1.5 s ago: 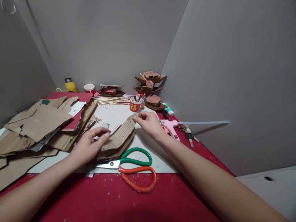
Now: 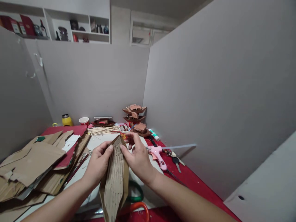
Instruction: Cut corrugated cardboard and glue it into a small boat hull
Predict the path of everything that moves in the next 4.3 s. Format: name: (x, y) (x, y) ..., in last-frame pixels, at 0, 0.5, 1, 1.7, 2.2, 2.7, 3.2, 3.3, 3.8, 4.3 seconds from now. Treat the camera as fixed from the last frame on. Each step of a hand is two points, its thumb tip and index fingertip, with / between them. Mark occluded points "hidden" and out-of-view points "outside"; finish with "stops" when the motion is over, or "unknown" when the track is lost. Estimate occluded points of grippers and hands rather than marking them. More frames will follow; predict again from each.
pointed corrugated cardboard strip: (115, 179) (114, 196) (114, 192) (123, 162) (122, 159) (122, 156) (120, 156) (119, 156) (119, 163) (120, 159)
cardboard boat hull: (118, 177) (119, 195) (119, 189) (127, 162) (126, 160) (126, 158) (123, 159) (122, 159) (123, 166) (123, 162)
left hand: (116, 145)/(118, 143) (118, 157)/(117, 154) (119, 158)/(119, 153) (126, 171)/(126, 167) (124, 169)/(125, 165) (124, 171)/(124, 167) (120, 166)/(120, 162) (120, 166)/(120, 162) (118, 178)/(119, 174) (121, 172)/(121, 171)
right hand: (123, 146)/(124, 138) (120, 155)/(119, 159) (122, 153)/(117, 155) (132, 143)/(128, 143) (130, 143)/(125, 141) (131, 144)/(124, 140) (129, 143)/(124, 139) (128, 143)/(124, 139) (126, 146)/(125, 140) (127, 147)/(124, 141)

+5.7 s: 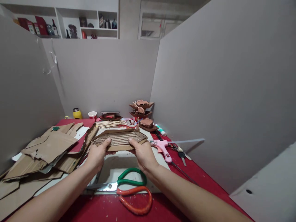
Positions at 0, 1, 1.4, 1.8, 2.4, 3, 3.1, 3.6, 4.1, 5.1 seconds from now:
pointed corrugated cardboard strip: (120, 139) (116, 141) (131, 167) (132, 167) (129, 164) (125, 165) (126, 164) (127, 162) stops
cardboard boat hull: (120, 142) (114, 143) (127, 170) (127, 170) (125, 167) (121, 168) (122, 167) (123, 164) stops
left hand: (111, 138)/(110, 133) (108, 135)/(106, 135) (122, 149)/(121, 149) (120, 143)/(120, 149) (117, 142)/(116, 136) (113, 147)/(111, 134) (113, 146)/(111, 133) (113, 146)/(111, 132) (113, 145)/(110, 131) (115, 145)/(112, 134)
right hand: (128, 137)/(129, 132) (127, 133)/(128, 124) (123, 152)/(120, 154) (123, 153)/(122, 156) (123, 152)/(122, 154) (120, 149)/(121, 154) (119, 146)/(122, 154) (123, 139)/(122, 147) (123, 142)/(117, 140) (125, 139)/(119, 136)

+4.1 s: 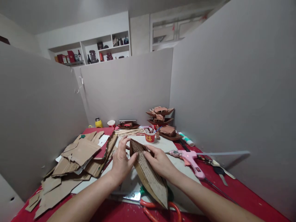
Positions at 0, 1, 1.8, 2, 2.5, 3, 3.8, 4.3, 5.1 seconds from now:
pointed corrugated cardboard strip: (149, 172) (149, 171) (143, 172) (143, 173) (145, 173) (136, 170) (137, 193) (124, 190) (132, 196)
cardboard boat hull: (146, 174) (146, 173) (140, 172) (142, 171) (142, 171) (146, 166) (140, 156) stops
scissors with green and orange handles: (142, 198) (142, 198) (142, 198) (142, 198) (142, 198) (142, 198) (149, 196) (161, 206) (152, 186)
left hand: (134, 153)/(131, 139) (136, 153)/(132, 142) (139, 152)/(136, 144) (138, 153)/(135, 144) (140, 156)/(135, 148) (129, 147)/(126, 148) (128, 158)/(122, 156) (117, 156)/(114, 154) (124, 161)/(121, 157)
right hand: (144, 150)/(137, 148) (145, 147)/(139, 144) (144, 152)/(140, 143) (144, 151)/(139, 142) (145, 151)/(140, 143) (144, 148)/(141, 149) (168, 203)/(159, 199) outside (150, 199)/(155, 198)

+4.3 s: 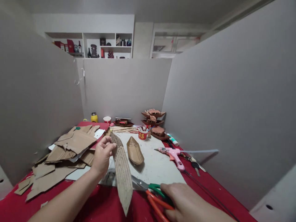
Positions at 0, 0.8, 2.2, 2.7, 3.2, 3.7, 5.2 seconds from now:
pointed corrugated cardboard strip: (123, 173) (129, 178) (129, 181) (128, 180) (128, 184) (129, 184) (137, 185)
scissors with green and orange handles: (150, 189) (140, 169) (140, 174) (140, 175) (144, 178) (145, 179) (156, 178)
left hand: (117, 144)/(114, 142) (123, 149)/(120, 146) (127, 149)/(126, 152) (129, 151)/(128, 155) (131, 155)/(131, 158) (130, 152)/(131, 159) (130, 153)/(129, 156)
right hand: (166, 206)/(164, 205) (144, 181)/(146, 182) (144, 184)/(149, 193) (145, 187)/(146, 192) (147, 189)/(153, 195) (147, 189)/(157, 196) (148, 192)/(158, 188)

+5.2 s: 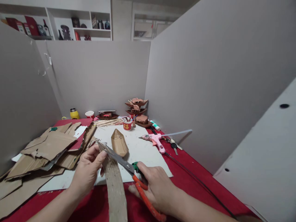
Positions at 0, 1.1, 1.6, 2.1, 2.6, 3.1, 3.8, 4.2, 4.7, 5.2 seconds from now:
pointed corrugated cardboard strip: (115, 186) (115, 189) (115, 189) (114, 193) (118, 194) (118, 195) (118, 202) (115, 198) (119, 202) (107, 158)
scissors with green and orange handles: (134, 173) (134, 172) (135, 173) (134, 175) (136, 175) (135, 174) (136, 176) (137, 171) (130, 157) (143, 143)
left hand: (107, 152)/(107, 154) (109, 153)/(110, 154) (109, 154)/(109, 156) (105, 150)/(105, 155) (109, 154)/(110, 159) (109, 154)/(110, 157) (110, 155)/(110, 158) (110, 153)/(109, 159) (118, 159)/(119, 170) (114, 159)/(121, 168)
right hand: (130, 186)/(140, 179) (130, 186)/(139, 178) (130, 184)/(140, 180) (129, 187)/(141, 182) (133, 183)/(143, 183) (132, 188)/(142, 182) (131, 187)/(143, 186) (133, 181)/(146, 183) (121, 171)/(128, 170) (127, 149)/(134, 150)

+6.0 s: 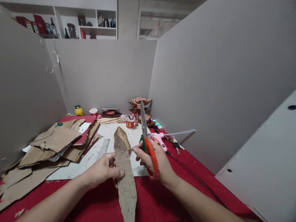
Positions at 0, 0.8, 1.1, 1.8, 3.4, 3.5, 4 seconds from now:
pointed corrugated cardboard strip: (125, 178) (118, 190) (108, 160) (92, 144) (80, 142) stops
scissors with green and orange handles: (146, 139) (137, 142) (149, 133) (139, 157) (136, 161) stops
left hand: (127, 175)/(130, 165) (129, 174)/(128, 177) (116, 149)/(120, 151) (113, 146)/(112, 153) (109, 141)/(110, 148) stops
right hand: (133, 149)/(138, 149) (126, 156)/(131, 152) (134, 142)/(141, 142) (134, 167)/(141, 170) (135, 174)/(142, 166) (135, 174)/(142, 166) (133, 173)/(140, 169)

